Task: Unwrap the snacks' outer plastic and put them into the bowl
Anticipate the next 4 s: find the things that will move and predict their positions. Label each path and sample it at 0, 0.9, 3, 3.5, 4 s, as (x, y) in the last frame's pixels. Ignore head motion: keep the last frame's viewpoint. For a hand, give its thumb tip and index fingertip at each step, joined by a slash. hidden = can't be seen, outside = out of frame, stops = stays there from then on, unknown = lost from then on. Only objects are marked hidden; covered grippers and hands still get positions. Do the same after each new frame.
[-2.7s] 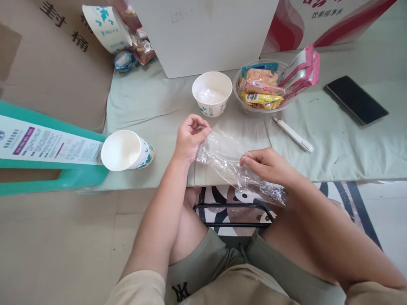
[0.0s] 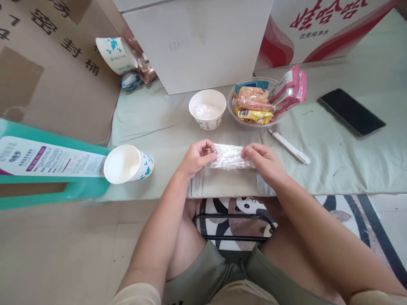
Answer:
clear plastic wrap: hidden hidden (143, 70) (143, 95) (202, 145)
blue snack packet: hidden hidden (143, 70) (143, 95) (212, 139)
left hand: (216, 153)/(213, 154) (221, 157)/(220, 148) unknown
right hand: (243, 151)/(241, 155) (243, 160)/(242, 144) (143, 88)/(142, 70) (140, 106)/(144, 99) (207, 146)/(198, 130)

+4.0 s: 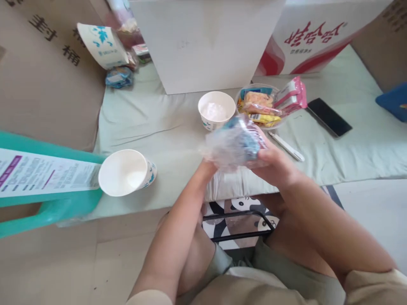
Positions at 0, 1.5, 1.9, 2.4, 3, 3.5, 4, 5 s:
clear plastic wrap: (229, 146) (246, 152) (243, 151) (247, 150) (254, 154) (244, 155) (245, 155) (231, 157)
blue snack packet: (240, 140) (248, 149) (243, 149) (248, 147) (243, 153) (240, 153) (244, 166) (239, 173)
reddish-brown snack packet: (256, 137) (243, 164) (243, 163) (253, 159) (244, 165) (242, 166) (240, 152) (230, 157)
white utility knife: (286, 147) (255, 156) (277, 152) (289, 147) stops
right hand: (240, 147)/(221, 132) (263, 156)/(254, 158) (283, 153)/(276, 153) (273, 156)/(273, 141) (278, 156)/(277, 147) (263, 158)/(258, 154) (283, 150)/(272, 148) (243, 170)/(232, 162)

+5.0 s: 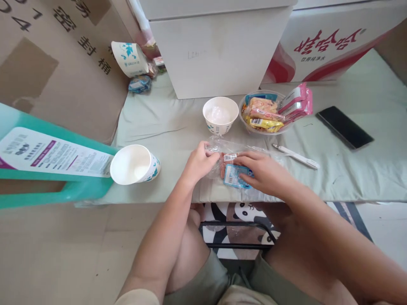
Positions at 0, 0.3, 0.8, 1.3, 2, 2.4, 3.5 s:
clear plastic wrap: (230, 159) (234, 160) (232, 160) (234, 157) (254, 161) (255, 164) (256, 168)
blue snack packet: (237, 176) (234, 175) (239, 177) (251, 173) (293, 87) (289, 101) (289, 101)
reddish-brown snack packet: (229, 159) (229, 156) (247, 157) (263, 166) (310, 94) (318, 81) (270, 90)
left hand: (217, 154)/(213, 148) (219, 161)/(217, 166) (216, 147)/(220, 152) (214, 145)/(220, 148) (219, 143)/(224, 148) stops
right hand: (241, 173)/(231, 165) (238, 175)/(226, 154) (244, 178)/(236, 155) (255, 173)/(251, 155) (286, 88)/(297, 74) (281, 72)/(303, 65) unknown

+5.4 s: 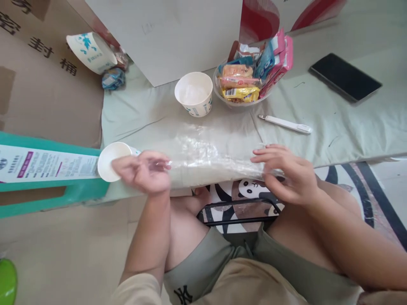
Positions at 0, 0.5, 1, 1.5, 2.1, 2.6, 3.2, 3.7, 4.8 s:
clear plastic wrap: (213, 157) (216, 150) (216, 152) (218, 153) (219, 149) (219, 142) (221, 144) (220, 137) (227, 147)
left hand: (145, 154)/(139, 159) (159, 133)/(157, 136) (162, 136)/(169, 143) (179, 136)/(168, 127) (199, 126)/(191, 112) (195, 130)/(183, 122) (198, 129)/(191, 118) (205, 145)/(195, 123) (212, 143)/(206, 129)
right hand: (261, 170)/(262, 175) (265, 141)/(262, 144) (264, 144)/(272, 133) (262, 158)/(264, 140) (248, 164)/(242, 155) (241, 162)/(239, 151) (227, 147)/(234, 107) (230, 132)/(242, 111) (234, 138)/(242, 121)

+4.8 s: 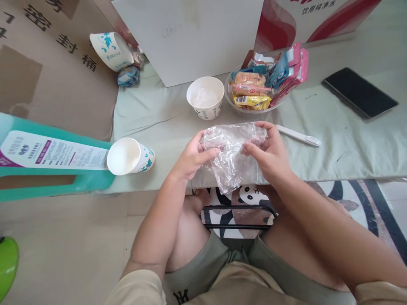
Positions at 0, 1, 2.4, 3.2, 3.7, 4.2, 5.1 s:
blue snack packet: (279, 71) (279, 71) (279, 71) (282, 70) outside outside outside
reddish-brown snack packet: (259, 60) (259, 60) (259, 60) (262, 57) outside outside outside
white paper bowl with teal print: (206, 97) (206, 97) (206, 97) (204, 92) (300, 23) (406, 7) outside
clear plastic bowl of snacks: (254, 91) (254, 91) (254, 91) (257, 86) outside outside outside
left hand: (220, 147)/(215, 132) (215, 141)/(217, 135) unknown
right hand: (242, 144)/(251, 128) (245, 141)/(250, 132) (280, 115)/(289, 97) (258, 109)/(266, 111) (400, 84)/(406, 93) outside (391, 8)/outside

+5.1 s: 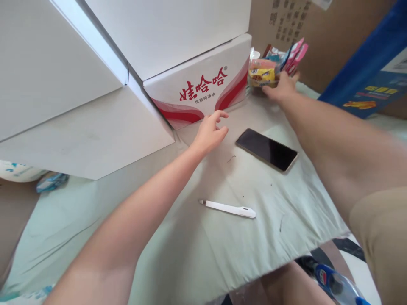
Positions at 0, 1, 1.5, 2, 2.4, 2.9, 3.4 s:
clear plastic bowl of snacks: (266, 75) hidden hidden hidden (135, 148) stops
pink plastic basket: hidden outside (46, 147) outside outside outside (68, 223)
wrapped green and white snack pack: hidden (0, 168) (55, 143) (68, 166) (80, 187) (97, 216) (97, 216)
left hand: (221, 130)/(227, 119) (72, 276)/(75, 257) unknown
right hand: (259, 90)/(271, 81) (23, 201)/(8, 196) (52, 155)/(58, 158) (3, 172)/(8, 175) outside outside (52, 285)/(61, 278)

